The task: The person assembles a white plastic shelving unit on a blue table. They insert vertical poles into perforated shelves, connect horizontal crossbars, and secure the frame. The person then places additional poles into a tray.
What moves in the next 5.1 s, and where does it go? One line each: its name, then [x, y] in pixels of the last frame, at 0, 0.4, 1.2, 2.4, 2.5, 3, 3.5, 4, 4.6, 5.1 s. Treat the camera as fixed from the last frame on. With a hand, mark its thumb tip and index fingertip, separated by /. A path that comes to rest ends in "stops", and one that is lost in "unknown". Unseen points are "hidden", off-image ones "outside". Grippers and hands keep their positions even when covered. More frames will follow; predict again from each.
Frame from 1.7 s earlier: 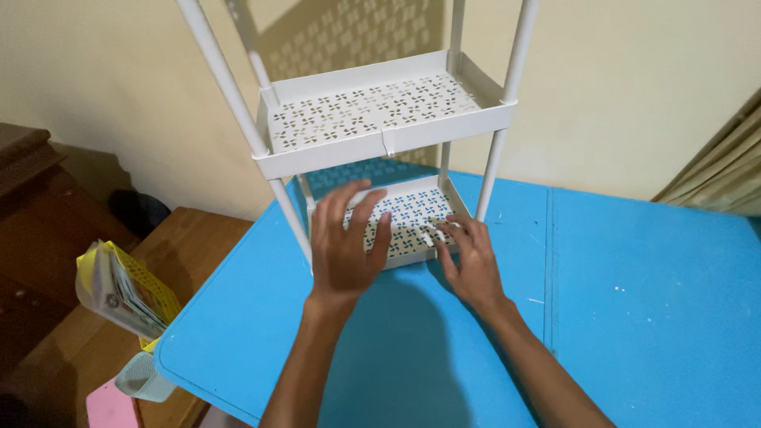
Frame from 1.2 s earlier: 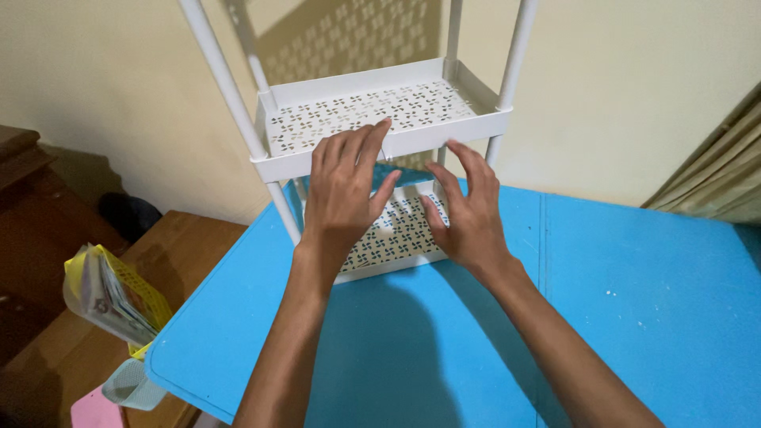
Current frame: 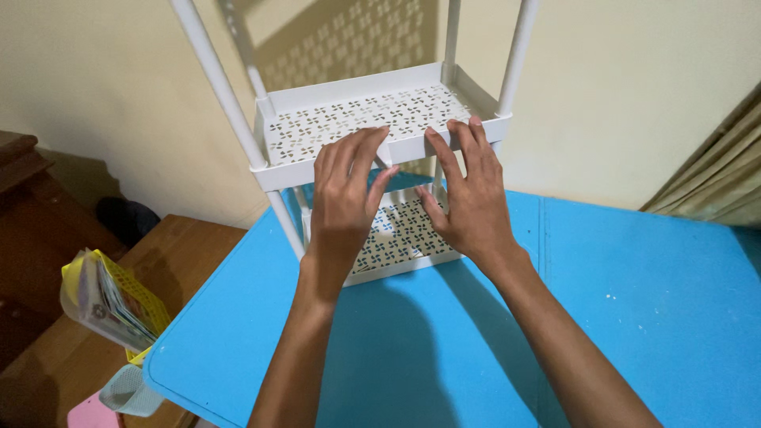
white plastic shelving unit: [376, 137] [376, 137] [376, 137] [392, 144] [392, 146] [389, 147] [391, 143] [386, 147] stops
small white plastic hook: [383, 155] [393, 206] hidden [386, 263] stops
left hand: [395, 169]/[384, 128] [399, 218]/[391, 189] [381, 259]/[371, 233] [323, 251]/[307, 238] [327, 248]/[290, 235] [337, 249]/[280, 239] [342, 261]/[282, 246] [400, 269]/[374, 237] [417, 281]/[413, 268] [423, 285]/[414, 274]
right hand: [420, 192]/[432, 132] [419, 196]/[434, 131] [427, 278]/[438, 238] [443, 275]/[448, 256] [443, 274]/[449, 260] [459, 259]/[462, 256] [465, 256]/[498, 223] [474, 250]/[473, 245] [467, 226]/[467, 249] [468, 223]/[475, 259]

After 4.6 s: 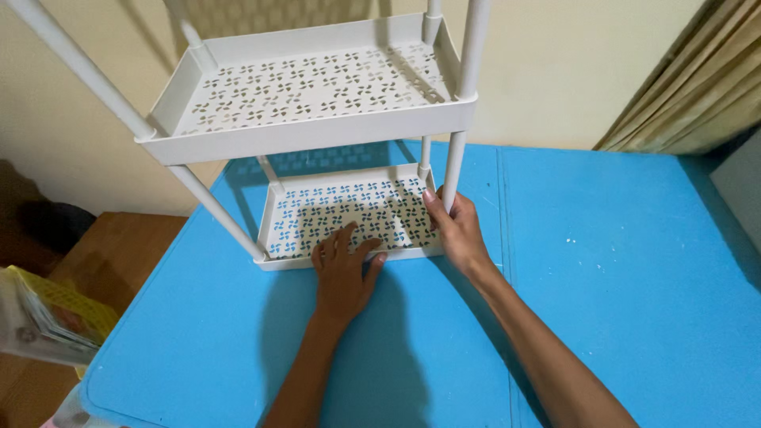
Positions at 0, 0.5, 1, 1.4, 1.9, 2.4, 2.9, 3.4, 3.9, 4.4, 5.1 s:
white plastic shelving unit: [314, 113] [322, 114] [323, 114] [327, 116] [334, 114] [328, 114] [323, 115] [320, 114] [317, 115] stops
left hand: [381, 258]/[377, 245] [388, 262]/[378, 250] [386, 262]/[378, 252] [385, 263]/[379, 255] [385, 263]/[379, 254] [384, 262]/[379, 248] [386, 262]/[374, 243] [377, 251]/[367, 229] [383, 166]/[372, 122] [405, 158]/[365, 131] [412, 152]/[362, 135]
right hand: [428, 194]/[431, 218] [429, 190]/[439, 228] [425, 198]/[441, 228] [427, 200]/[444, 231] [428, 210]/[451, 232] [433, 206]/[434, 228] [445, 160]/[433, 165] [446, 150]/[462, 187] [439, 157]/[446, 188] [436, 161]/[439, 201] [463, 157]/[445, 202]

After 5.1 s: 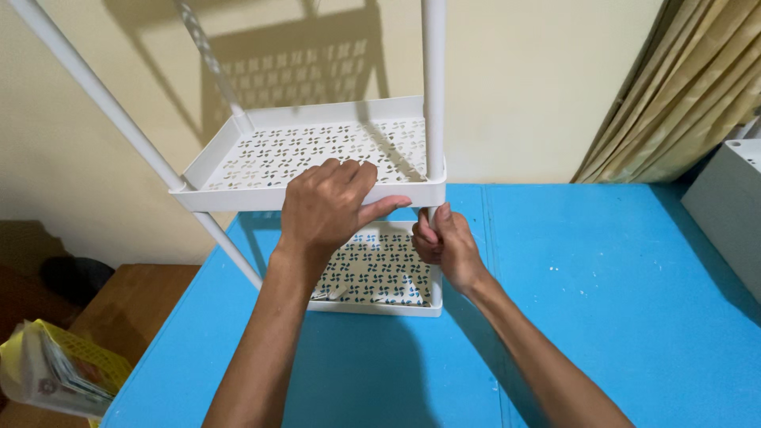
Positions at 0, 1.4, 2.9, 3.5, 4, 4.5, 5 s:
white plastic shelving unit: [319, 170] [353, 150] [384, 163] [392, 179] [384, 173] [361, 159] [322, 187]
left hand: [406, 201]/[363, 188] [229, 153]/[160, 119] [297, 194]/[303, 183] [258, 143]/[195, 125] [240, 138]/[265, 155] [221, 166]/[263, 173] [236, 251]/[244, 239]
right hand: [450, 202]/[438, 242] [502, 148]/[471, 186] [427, 281]/[464, 270] [454, 281]/[475, 269] [462, 278]/[477, 260] [493, 245]/[509, 231] [504, 221]/[507, 204]

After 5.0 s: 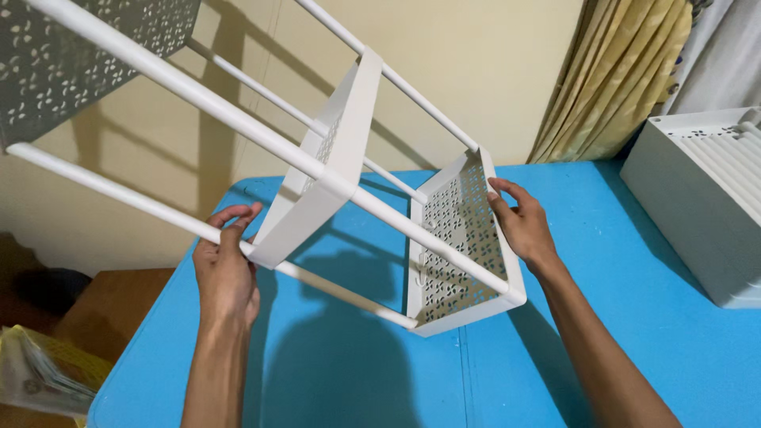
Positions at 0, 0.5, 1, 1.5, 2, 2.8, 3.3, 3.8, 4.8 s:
white plastic shelving unit: [321, 160] [360, 166] [352, 173] [332, 178] [334, 190] [340, 197] [340, 201] [341, 190] [345, 188]
white plastic pole: [430, 241] [430, 241] [430, 241] [430, 241] [430, 241] [430, 241] [430, 241] [430, 241] [524, 228]
left hand: [238, 220]/[245, 209] [305, 242]/[292, 202] [341, 261]/[337, 227] [366, 274]/[366, 263] [361, 277]/[371, 295] [371, 284]/[372, 305] [360, 285]/[361, 309] [407, 250]/[392, 218] [434, 260]/[431, 197]
right hand: [491, 196]/[493, 181] [557, 184]/[553, 187] [575, 210]/[572, 179] [601, 211]/[608, 172] [602, 210]/[610, 173] [594, 213]/[605, 175] [598, 210]/[607, 175] [596, 189]/[611, 165] [463, 234]/[484, 235]

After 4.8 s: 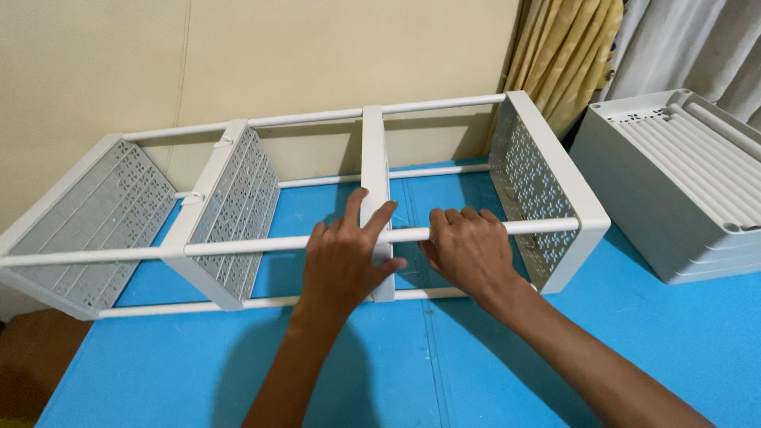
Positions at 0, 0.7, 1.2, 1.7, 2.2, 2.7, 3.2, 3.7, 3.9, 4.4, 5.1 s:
left hand: [400, 268]/[390, 206] [391, 248]/[390, 211] [403, 255]/[397, 213] [401, 249]/[392, 206] [399, 246]/[396, 210] [396, 249]/[394, 213] [400, 250]/[393, 211] [401, 250]/[393, 209] [403, 249]/[397, 211] [398, 245]/[397, 212] [401, 251]/[397, 214]
right hand: [427, 239]/[446, 238] [433, 245]/[449, 241] [436, 258]/[467, 259] [430, 249]/[444, 237] [432, 242]/[452, 239] [439, 255]/[456, 257] [427, 264]/[469, 258] [427, 248]/[440, 245] [424, 243]/[440, 238] [429, 252]/[445, 253] [424, 259]/[452, 253]

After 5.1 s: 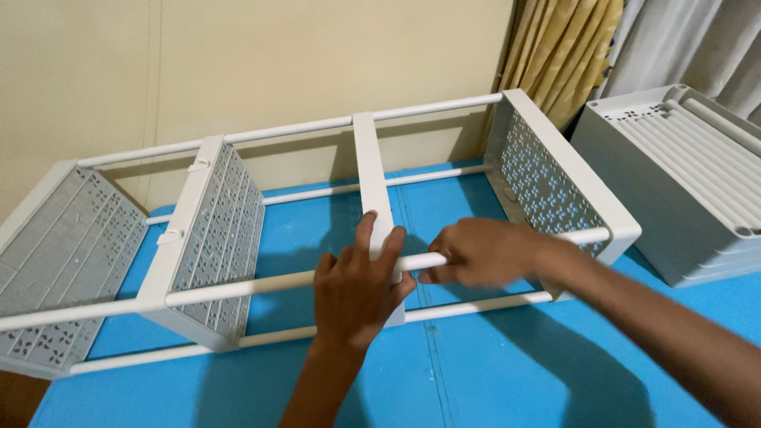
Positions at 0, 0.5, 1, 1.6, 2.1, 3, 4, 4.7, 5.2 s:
white plastic shelving unit: [297, 229] [297, 232] [292, 229] [299, 229] [300, 230] [319, 226] stops
white plastic pole: [503, 248] [504, 247] [501, 248] [502, 245] [499, 243] [462, 246] [457, 257] [464, 253] [453, 253]
left hand: [402, 271]/[396, 232] [401, 267]/[395, 230] [402, 270]/[395, 231] [400, 265]/[395, 230] [403, 268]/[391, 224] [514, 235]/[511, 232] [519, 257]/[485, 254] [496, 256]/[516, 228] [517, 255]/[487, 244]
right hand: [428, 280]/[457, 270] [433, 258]/[456, 255] [440, 269]/[457, 260] [444, 267]/[456, 261] [502, 265]/[520, 221] [558, 250]/[591, 189] stops

